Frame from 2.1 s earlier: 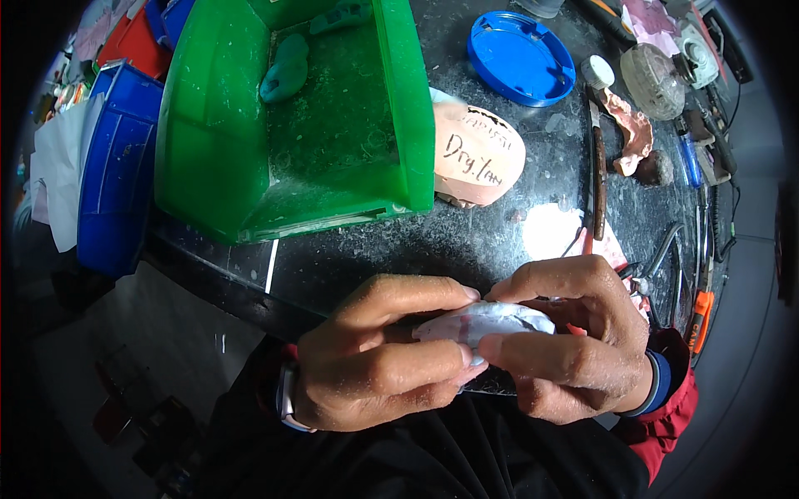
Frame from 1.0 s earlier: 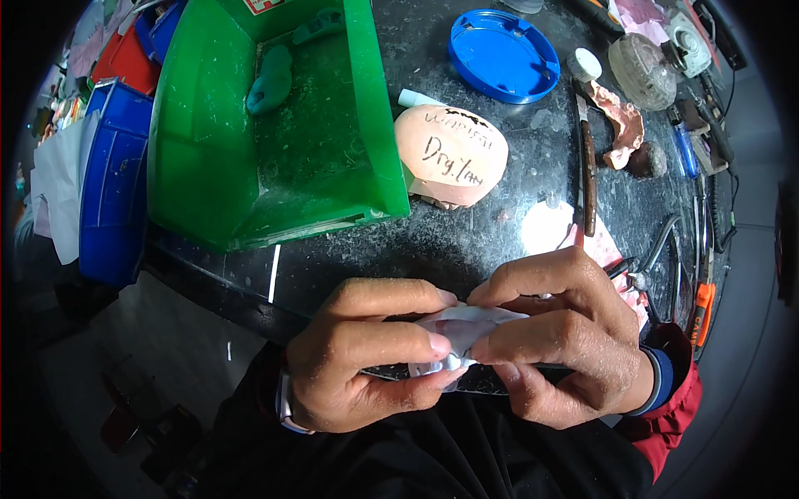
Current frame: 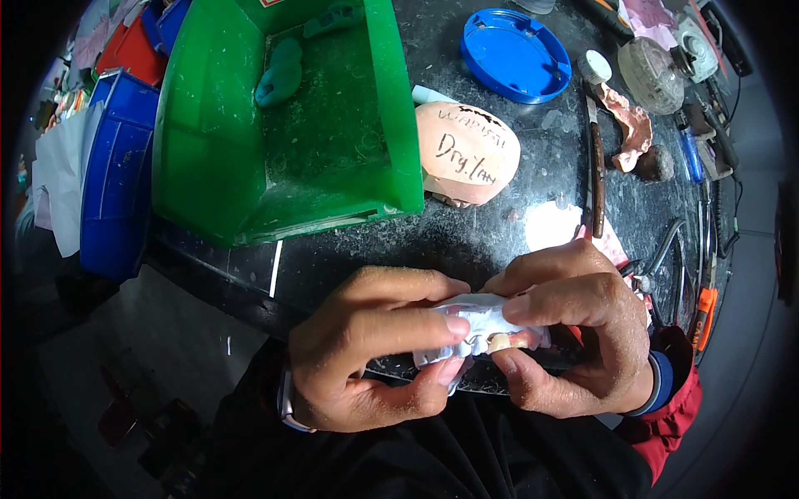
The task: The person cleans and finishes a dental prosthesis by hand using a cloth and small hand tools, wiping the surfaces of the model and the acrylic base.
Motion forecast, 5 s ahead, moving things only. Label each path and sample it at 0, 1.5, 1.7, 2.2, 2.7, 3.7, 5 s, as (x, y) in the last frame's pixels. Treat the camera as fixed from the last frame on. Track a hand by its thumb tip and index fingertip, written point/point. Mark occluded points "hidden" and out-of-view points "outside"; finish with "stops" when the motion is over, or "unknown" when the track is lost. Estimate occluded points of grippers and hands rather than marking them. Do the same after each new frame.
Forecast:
white plaster dental cast: (479, 321) (489, 317) (481, 317) (474, 343) (472, 362) (425, 359) (467, 455)
pink acrylic partial denture: (512, 341) (523, 341) (517, 348) (501, 366) (492, 380) (464, 358) hidden
left hand: (459, 365)/(436, 313) (466, 353)/(473, 322) (466, 357)/(476, 331) (454, 371)/(443, 356) (464, 385)/(448, 395) (414, 348)/(434, 304) (423, 421)/(402, 479)
right hand: (495, 365)/(520, 310) (510, 359)/(517, 311) (506, 362)/(510, 331) (486, 385)/(516, 306) (485, 391)/(484, 331) (494, 376)/(488, 360) (487, 457)/(487, 390)

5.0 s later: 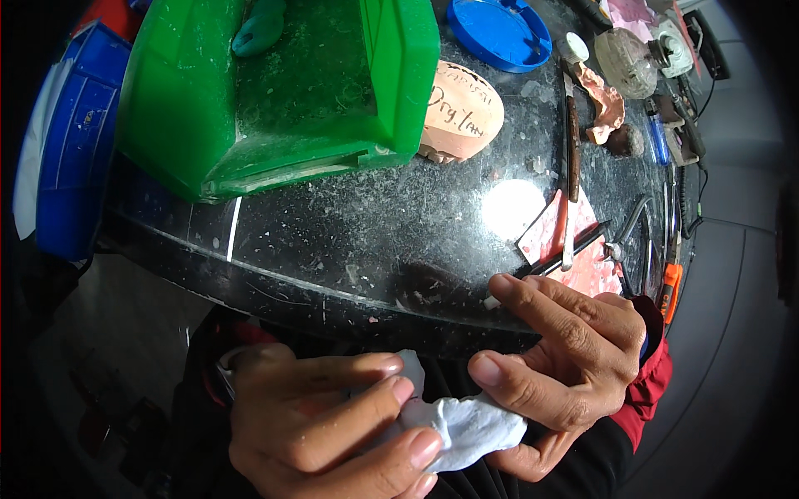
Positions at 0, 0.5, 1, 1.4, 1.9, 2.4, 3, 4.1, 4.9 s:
white plaster dental cast: (459, 424) (462, 422) (464, 416) (462, 414) (471, 412) (469, 390) (462, 237) (428, 260) (434, 250)
thin wire clasp: hidden hidden hidden hidden hidden hidden hidden (457, 232) (491, 395)
left hand: (408, 393)/(397, 455) (438, 462)/(458, 451) (442, 441)/(466, 432) (453, 452)/(469, 441) (466, 439)/(469, 451) (456, 395)/(452, 458) (441, 280)/(454, 256) (420, 259)/(425, 222) (465, 378)/(466, 392)
right hand: (478, 425)/(475, 354) (532, 422)/(542, 406) (495, 385)/(478, 364) (490, 381)/(478, 364) (497, 387)/(488, 359) (476, 391)/(500, 355) (495, 269)/(506, 246) (486, 256)/(491, 232) (657, 251)/(683, 255)

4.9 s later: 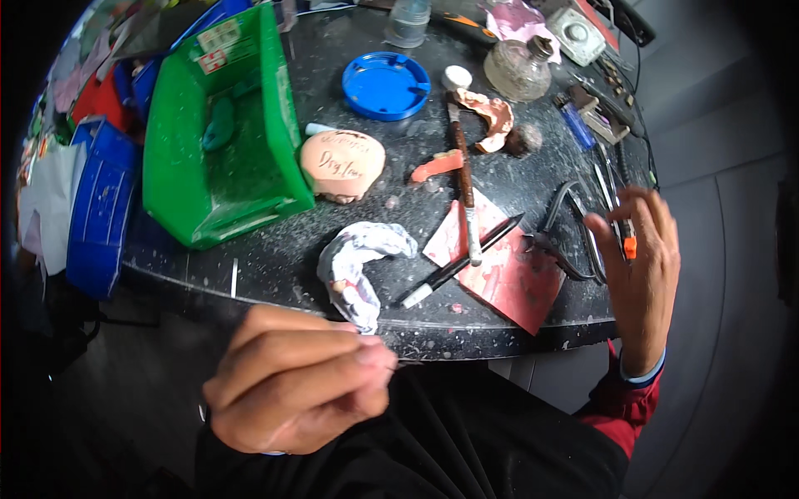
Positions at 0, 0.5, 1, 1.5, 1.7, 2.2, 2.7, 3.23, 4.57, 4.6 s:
thin wire clasp: (402, 364) (509, 433) (536, 452) (537, 457) (539, 454) (540, 457) (542, 461) (544, 465) hidden hidden
steel pointed pliers: (592, 249) (677, 275) (548, 403) (543, 417) (540, 417) (548, 404) (556, 403) (549, 415) (544, 422) (543, 419)
left hand: (378, 353)/(369, 356) (467, 419)/(479, 432) (510, 448)/(513, 461) (537, 458)/(528, 463) (531, 452)/(524, 456) (508, 446)/(525, 449) (534, 472)/(530, 461) (523, 461)/(517, 468) (516, 451)/(526, 448) (516, 450)/(522, 449)
right hand: (594, 223)/(624, 216) (658, 284)/(652, 281) (504, 370)/(532, 372) (501, 398)/(536, 386) (496, 423)/(524, 385) (506, 382)/(529, 368) (516, 402)/(556, 388) (500, 383)/(525, 380) (510, 435)/(536, 385) (511, 438)/(536, 385)

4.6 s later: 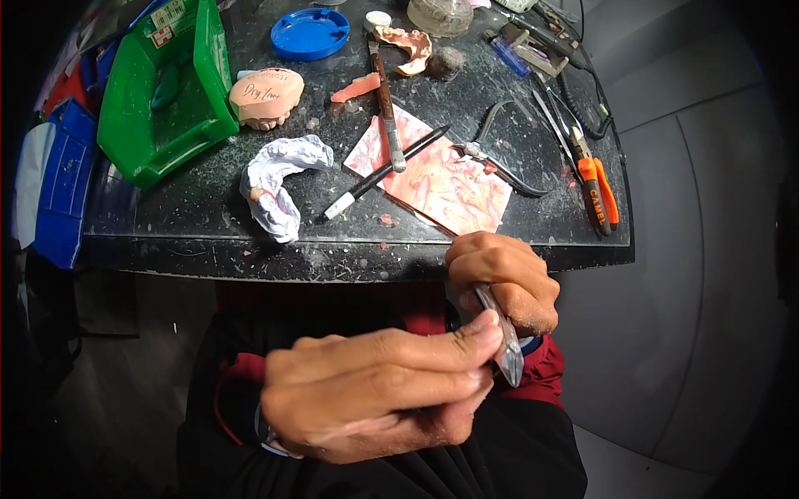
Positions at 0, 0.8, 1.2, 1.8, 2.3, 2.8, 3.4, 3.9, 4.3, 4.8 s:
white plaster dental cast: (273, 175) (273, 175) (273, 175) (273, 175) (273, 175) (259, 184) (275, 161) (298, 159) (296, 155) (289, 168)
steel pointed pliers: (503, 339) (494, 321) (536, 162) hidden hidden hidden hidden hidden hidden hidden
left hand: (467, 368)/(468, 359) (455, 345)/(446, 343) (374, 297)/(386, 274) (342, 271)/(343, 219) (337, 265)/(274, 142) (345, 240)/(293, 117) (362, 264)/(298, 151) (356, 274)/(322, 205) (353, 276)/(315, 206) (351, 281)/(317, 215)
right hand: (463, 359)/(486, 299) (455, 338)/(483, 280) (536, 178)/(544, 172) (379, 224)/(362, 207) (363, 151)/(352, 136) (381, 152)/(384, 139) (362, 199)/(345, 156) (352, 218)/(342, 175) (338, 210)/(334, 171) (351, 208)/(321, 175)

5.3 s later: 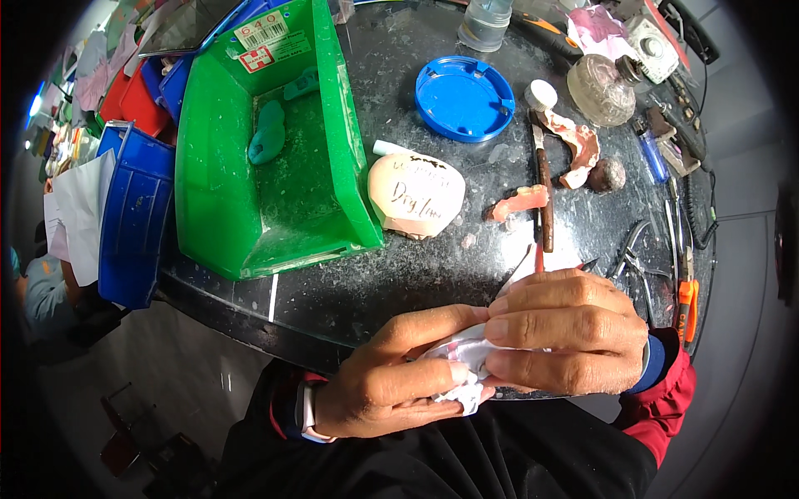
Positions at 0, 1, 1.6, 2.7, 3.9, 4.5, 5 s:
white plaster dental cast: (464, 358) (466, 362) (448, 352) (443, 328) (453, 306) stops
thin wire clasp: hidden hidden hidden (478, 304) (506, 434) (493, 483) outside
black curved-handle pliers: (629, 253) (629, 253) (629, 253) (629, 253) (629, 253) (628, 282) (742, 340)
left hand: (474, 401)/(467, 374) (469, 401)/(459, 378) (478, 428)/(445, 319) (477, 384)/(453, 303) (494, 431)/(479, 422) (477, 478)/(478, 474) outside
right hand: (508, 376)/(504, 355) (505, 382)/(504, 352) (480, 353)/(495, 316) (494, 314)/(499, 299) (629, 309)/(649, 303) (622, 294)/(635, 288) (743, 353)/(747, 293)

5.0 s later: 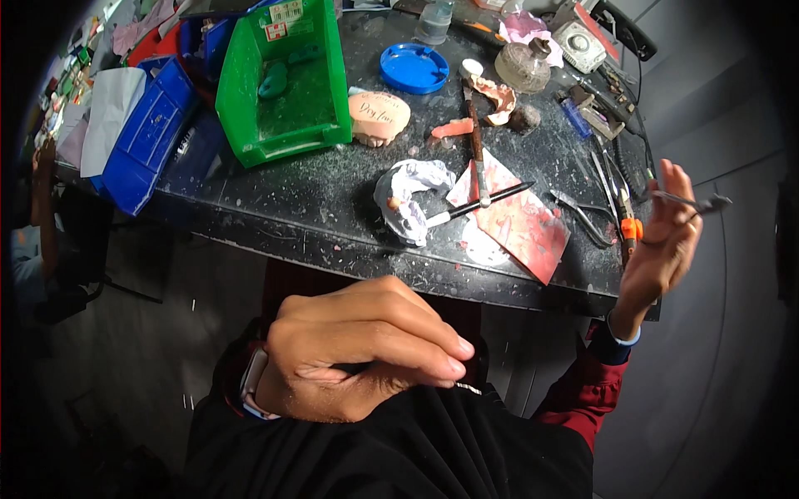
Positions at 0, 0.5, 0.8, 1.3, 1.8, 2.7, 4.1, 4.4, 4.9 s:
white plaster dental cast: (404, 190) (404, 190) (404, 190) (404, 190) (404, 190) (404, 190) (404, 190) (404, 190) (421, 203)
thin wire clasp: (467, 388) (457, 454) (461, 459) (458, 456) (460, 449) (457, 443) (447, 270) hidden hidden
black curved-handle pliers: (684, 207) (470, 430) (462, 440) (462, 438) (461, 432) (457, 424) (552, 161) hidden hidden
left hand: (455, 373)/(443, 370) (438, 433)/(450, 436) (435, 440)/(446, 441) (435, 435)/(444, 434) (405, 413)/(446, 425) (435, 435)/(453, 420) (419, 275)/(428, 262) (437, 279)/(408, 162) (442, 267)/(424, 160)
right hand: (697, 234)/(681, 186) (474, 442)/(465, 415) (462, 443)/(451, 419) (466, 442)/(442, 423) (462, 434)/(441, 418) (459, 425)/(441, 414) (472, 280)/(470, 267) (461, 211)/(465, 188) (461, 208)/(460, 183)

